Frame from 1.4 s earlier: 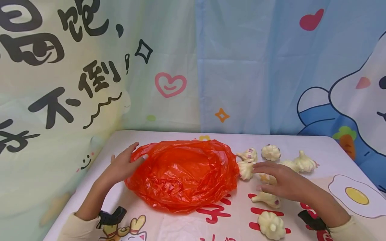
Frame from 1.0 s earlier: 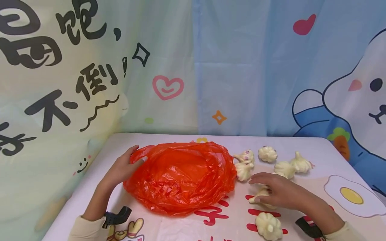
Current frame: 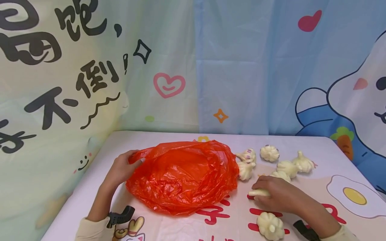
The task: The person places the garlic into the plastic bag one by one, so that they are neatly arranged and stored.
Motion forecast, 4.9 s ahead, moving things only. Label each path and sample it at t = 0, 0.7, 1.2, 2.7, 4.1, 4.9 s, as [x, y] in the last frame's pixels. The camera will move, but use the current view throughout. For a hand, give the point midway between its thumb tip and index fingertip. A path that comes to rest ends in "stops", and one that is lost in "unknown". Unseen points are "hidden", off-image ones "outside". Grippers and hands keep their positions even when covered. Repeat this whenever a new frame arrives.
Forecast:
white garlic bulb: [262, 194] [260, 181] [249, 166] [195, 162] [176, 160] [180, 154]
right hand: [255, 195] [256, 173] [248, 157] [195, 154] [178, 153] [184, 145]

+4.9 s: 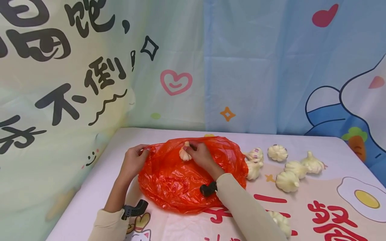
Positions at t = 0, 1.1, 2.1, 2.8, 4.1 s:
right hand: [190, 143] [194, 143] [204, 146] [247, 169] [268, 216]

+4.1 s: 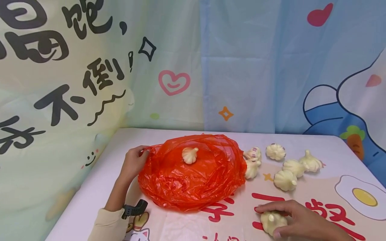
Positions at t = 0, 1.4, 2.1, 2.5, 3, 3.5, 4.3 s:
white garlic bulb: [273, 222] [266, 199] [253, 184] [241, 174] [228, 163] [214, 154] [204, 152]
right hand: [266, 214] [262, 189] [253, 175] [243, 165] [231, 156] [215, 148] [205, 148]

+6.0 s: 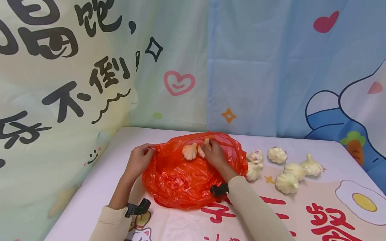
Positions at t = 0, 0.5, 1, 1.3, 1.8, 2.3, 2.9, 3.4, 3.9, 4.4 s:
right hand: [208, 140] [211, 141] [214, 141] [212, 146] [224, 151] [253, 154] [263, 155] [258, 160] [260, 162] [266, 156]

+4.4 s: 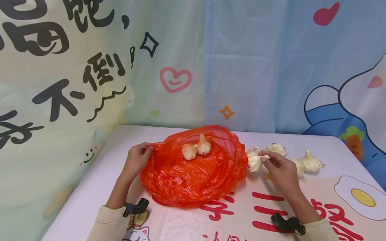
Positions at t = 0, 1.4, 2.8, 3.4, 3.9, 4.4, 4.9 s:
purple-streaked garlic bulb: [255, 161] [250, 153] [201, 161] [189, 163] [180, 163] [174, 165] [173, 163]
right hand: [264, 153] [262, 144] [208, 150] [195, 153] [186, 154] [181, 155] [178, 155]

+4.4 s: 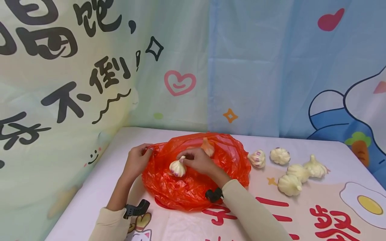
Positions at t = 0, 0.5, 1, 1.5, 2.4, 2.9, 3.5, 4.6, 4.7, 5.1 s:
right hand: [184, 158] [182, 157] [184, 156] [186, 157] [217, 156] [242, 150] [254, 147] [249, 156] [250, 155] [254, 158]

